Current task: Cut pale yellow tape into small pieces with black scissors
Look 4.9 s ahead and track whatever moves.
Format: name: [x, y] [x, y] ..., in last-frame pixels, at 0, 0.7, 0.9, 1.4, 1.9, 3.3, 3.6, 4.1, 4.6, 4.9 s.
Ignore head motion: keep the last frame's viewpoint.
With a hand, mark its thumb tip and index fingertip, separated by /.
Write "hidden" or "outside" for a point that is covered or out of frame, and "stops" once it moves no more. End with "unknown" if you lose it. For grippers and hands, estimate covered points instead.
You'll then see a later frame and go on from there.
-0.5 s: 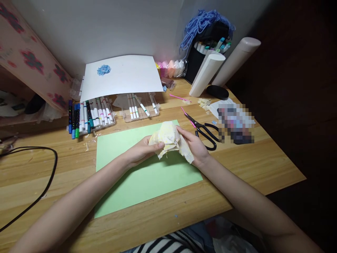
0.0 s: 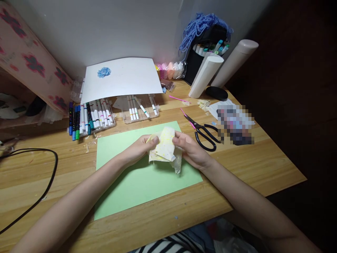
black scissors: [202, 131] [202, 131] [202, 131] [202, 131] [202, 131] [202, 131] [202, 131] [202, 131] [202, 127] [207, 119]
pale yellow tape piece with ragged edge: [171, 148] [176, 150] [179, 152] [179, 152] [178, 149] [184, 148] [176, 159] [177, 135] [159, 113] [150, 106]
pale yellow rectangular tape sheet: [157, 150] [150, 141] [149, 141] [147, 144] [146, 143] [147, 138] stops
left hand: [160, 138]/[166, 148] [155, 127]/[152, 137] [155, 128]/[151, 137] [153, 130]/[149, 139] [152, 129]/[149, 137] [157, 131]/[161, 126] [171, 152]/[172, 144] [177, 130]/[169, 138] [162, 104]/[159, 112] [147, 101]/[146, 106]
right hand: [171, 138]/[164, 136] [167, 140]/[165, 150] [170, 138]/[167, 149] [173, 141]/[174, 150] [178, 145]/[182, 152] [182, 140]/[175, 144] [174, 156]/[171, 150] [195, 126]/[191, 126] [204, 133]/[205, 131] [213, 115]/[191, 130]

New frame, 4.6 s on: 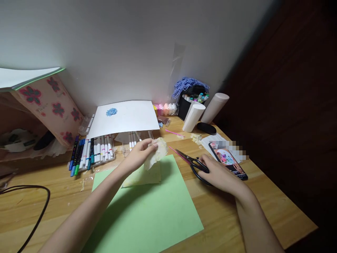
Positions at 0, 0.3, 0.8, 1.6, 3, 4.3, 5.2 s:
black scissors: [196, 165] [195, 166] [173, 191] [178, 184] [180, 183] [179, 183] [178, 189]
pale yellow tape piece with ragged edge: [157, 151] [149, 145] [156, 145] [161, 151] [162, 156] [159, 157] [161, 162]
left hand: [159, 144]/[157, 149] [147, 141]/[146, 145] [158, 141]/[158, 144] [160, 147]/[161, 149] [163, 151]/[163, 155] [162, 152]/[155, 160] [162, 153]/[153, 157]
right hand: [199, 169]/[201, 167] [201, 158]/[185, 168] [183, 175]/[160, 199] [185, 173]/[165, 190] [192, 176]/[171, 188] [192, 178]/[172, 193] [200, 184]/[169, 200]

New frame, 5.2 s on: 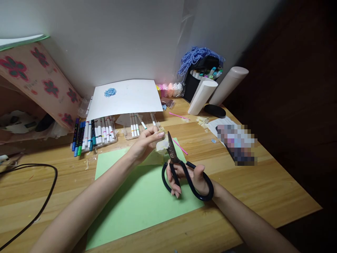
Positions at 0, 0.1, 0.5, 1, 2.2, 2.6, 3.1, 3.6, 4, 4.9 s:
black scissors: [182, 171] [183, 169] [184, 168] [185, 168] [186, 167] [213, 145] [204, 145] [186, 159] [180, 167] [180, 167]
pale yellow tape piece with ragged edge: [163, 144] [164, 143] [165, 141] [167, 148] [171, 152] [168, 143] [170, 153] [163, 129] [163, 134] [165, 137]
left hand: [164, 134]/[155, 138] [165, 134]/[159, 137] [165, 133]/[165, 136] [169, 139]/[163, 146] [174, 145]/[168, 151] [169, 135]/[167, 144] [178, 144]/[170, 154] [159, 124]/[150, 136] [161, 128]/[153, 138] [164, 130]/[155, 140]
right hand: [206, 166]/[171, 180] [206, 164]/[171, 178] [206, 162]/[173, 178] [207, 160]/[173, 176] [212, 157]/[177, 173] [216, 132]/[200, 145] [181, 143]/[189, 144] [192, 145]/[173, 160] [193, 159]/[170, 171] [197, 161]/[171, 172]

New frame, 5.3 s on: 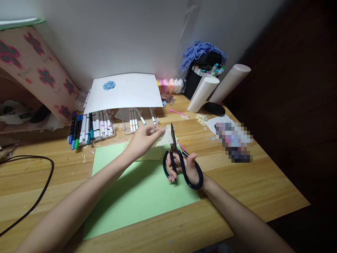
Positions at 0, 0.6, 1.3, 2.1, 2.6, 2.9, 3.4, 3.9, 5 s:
black scissors: [180, 160] [179, 160] [184, 153] [194, 146] [191, 146] [201, 142] [198, 144] [201, 143] [176, 165]
pale yellow tape piece with ragged edge: [164, 136] [165, 139] [163, 137] [166, 142] [169, 142] [173, 142] [173, 143] [177, 141] [162, 128]
left hand: [166, 129]/[161, 137] [168, 130]/[160, 139] [165, 130]/[156, 139] [171, 136]/[173, 143] [171, 132]/[164, 143] [173, 135]/[168, 145] [177, 141]/[175, 144] [177, 141]/[174, 141] [166, 127]/[162, 134]
right hand: [197, 155]/[170, 165] [191, 158]/[170, 166] [201, 134]/[176, 156] [211, 130]/[189, 148] [181, 140]/[178, 144] [183, 139]/[187, 140] [180, 143]/[183, 143] [184, 140]/[186, 142] [179, 167]/[167, 169]

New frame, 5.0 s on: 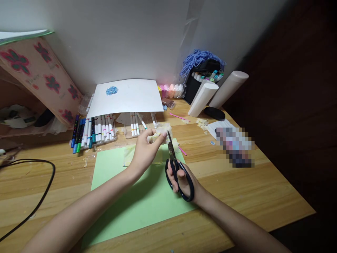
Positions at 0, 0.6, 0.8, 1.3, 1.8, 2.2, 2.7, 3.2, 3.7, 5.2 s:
black scissors: [177, 169] [180, 167] [180, 167] [179, 167] [179, 169] [179, 166] [182, 159] [186, 156] [192, 153] [176, 170]
pale yellow tape piece with ragged edge: [163, 133] [167, 136] [166, 136] [166, 137] [166, 147] [166, 145] [163, 144] [166, 147] [172, 152] [163, 132]
left hand: [167, 132]/[163, 138] [172, 137]/[168, 140] [172, 138]/[169, 141] [169, 133]/[165, 138] [171, 135]/[168, 139] [172, 135]/[168, 139] [168, 132]/[164, 138] [173, 138]/[167, 143] [179, 145]/[174, 150] [166, 130]/[163, 134]
right hand: [180, 172]/[168, 174] [193, 165]/[169, 171] [189, 168]/[169, 172] [188, 172]/[169, 173] [192, 171]/[168, 173] [183, 172]/[170, 172] [196, 141]/[171, 163] [198, 137]/[176, 158] [176, 151]/[176, 153] [186, 174]/[167, 175]

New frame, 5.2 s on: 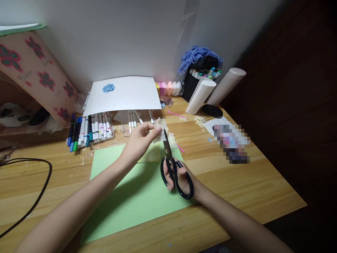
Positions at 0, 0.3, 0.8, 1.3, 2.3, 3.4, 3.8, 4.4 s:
black scissors: [173, 167] [176, 167] [176, 167] [177, 172] [181, 172] [180, 170] stops
pale yellow tape piece with ragged edge: [161, 129] [161, 132] [161, 131] [159, 138] [157, 141] [159, 142] [160, 145] [161, 149]
left hand: [163, 127]/[160, 132] [166, 129]/[163, 134] [164, 129]/[159, 134] [162, 133]/[170, 121] [159, 130]/[157, 138] [160, 133]/[157, 139] [162, 138]/[161, 142] [164, 145]/[164, 149]
right hand: [183, 171]/[164, 172] [196, 164]/[167, 172] [196, 167]/[168, 173] [205, 169]/[169, 181] [205, 152]/[172, 185] [202, 152]/[172, 178] [201, 150]/[172, 177] [202, 153]/[170, 178]

